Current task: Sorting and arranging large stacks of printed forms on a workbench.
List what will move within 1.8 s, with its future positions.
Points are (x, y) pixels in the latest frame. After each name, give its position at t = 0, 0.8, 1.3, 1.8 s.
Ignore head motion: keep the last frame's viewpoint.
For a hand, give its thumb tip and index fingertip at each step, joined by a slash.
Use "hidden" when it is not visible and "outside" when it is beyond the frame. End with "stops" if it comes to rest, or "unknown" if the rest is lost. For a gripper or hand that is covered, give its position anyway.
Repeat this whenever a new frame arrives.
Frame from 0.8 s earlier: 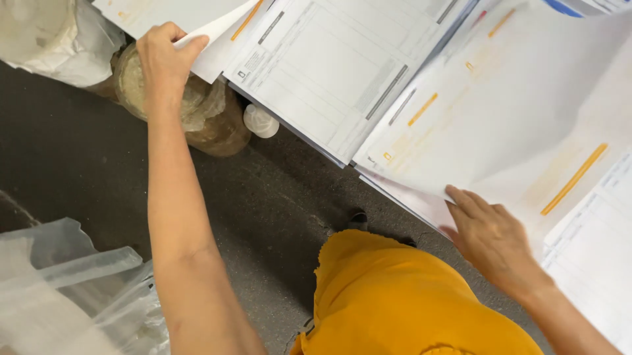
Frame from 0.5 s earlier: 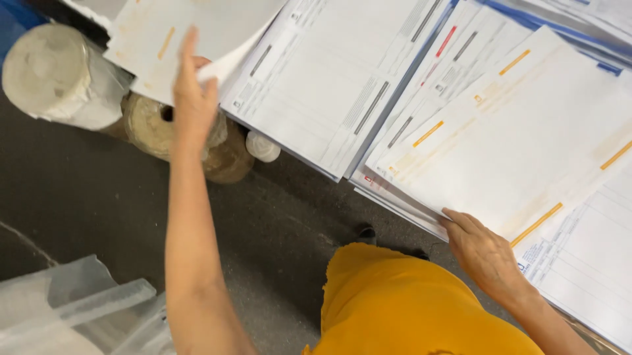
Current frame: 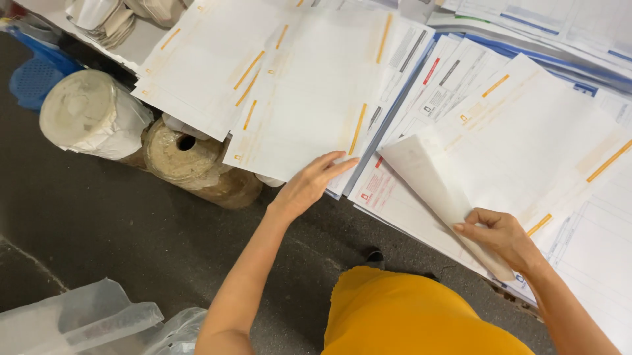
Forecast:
left hand: (325, 170)/(351, 158) (313, 187)/(319, 176) (310, 171)/(313, 165) (304, 155)/(294, 157)
right hand: (457, 228)/(464, 237) (460, 218)/(467, 231) (460, 216)/(466, 226) (461, 213)/(465, 223)

